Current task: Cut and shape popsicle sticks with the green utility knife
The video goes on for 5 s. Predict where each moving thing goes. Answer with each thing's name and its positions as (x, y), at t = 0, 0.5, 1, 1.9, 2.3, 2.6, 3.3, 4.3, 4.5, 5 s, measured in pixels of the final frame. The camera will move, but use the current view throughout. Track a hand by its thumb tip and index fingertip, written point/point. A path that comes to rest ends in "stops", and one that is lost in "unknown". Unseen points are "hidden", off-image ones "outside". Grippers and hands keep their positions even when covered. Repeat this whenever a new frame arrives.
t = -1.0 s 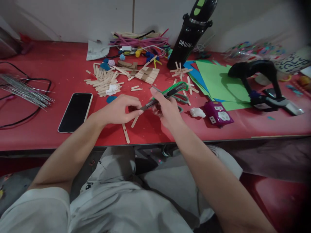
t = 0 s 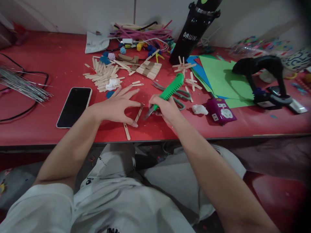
right hand: (150, 101)/(151, 106) (141, 109)/(148, 108) (144, 95)/(153, 107) (148, 95)/(157, 107) (147, 93)/(155, 106) (147, 94)/(155, 107) (149, 95)/(157, 107) stops

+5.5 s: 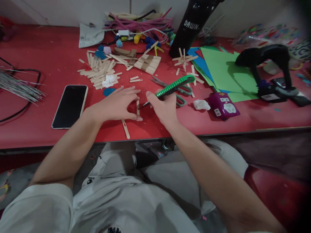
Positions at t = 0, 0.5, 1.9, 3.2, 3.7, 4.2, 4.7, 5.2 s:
green utility knife: (171, 88) (171, 88) (171, 89) (165, 90) stops
right hand: (148, 92)/(157, 104) (149, 93)/(158, 103) (150, 93)/(159, 104) (145, 99)/(150, 105) (147, 98)/(150, 103) stops

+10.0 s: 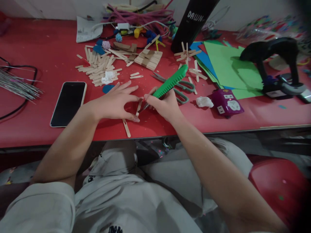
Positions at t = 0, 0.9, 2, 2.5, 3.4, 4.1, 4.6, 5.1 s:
green utility knife: (167, 87) (166, 87) (167, 87) (167, 87) (177, 89) stops
right hand: (145, 96)/(150, 102) (145, 96)/(150, 102) (145, 95)/(150, 101) (144, 96)/(149, 102) (150, 90)/(162, 102) (149, 93)/(160, 102) (149, 95)/(158, 103) (150, 91)/(160, 101)

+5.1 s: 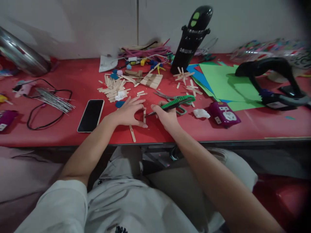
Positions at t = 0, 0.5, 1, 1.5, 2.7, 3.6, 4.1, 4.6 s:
green utility knife: (172, 104) (196, 98) (181, 95) (182, 99) (175, 124) (167, 125) stops
wooden popsicle stick: (144, 116) (143, 120) (143, 120) (144, 120) (146, 128) stops
left hand: (146, 128)/(144, 112) (146, 117)/(143, 110) (148, 125)/(145, 110) (148, 128)/(144, 113) (151, 137)/(147, 121) (151, 136)/(148, 119) stops
right hand: (152, 105)/(160, 113) (169, 94)/(178, 108) (158, 104)/(177, 105) (171, 97)/(189, 98) (180, 128)/(178, 127) (168, 126)/(165, 126) stops

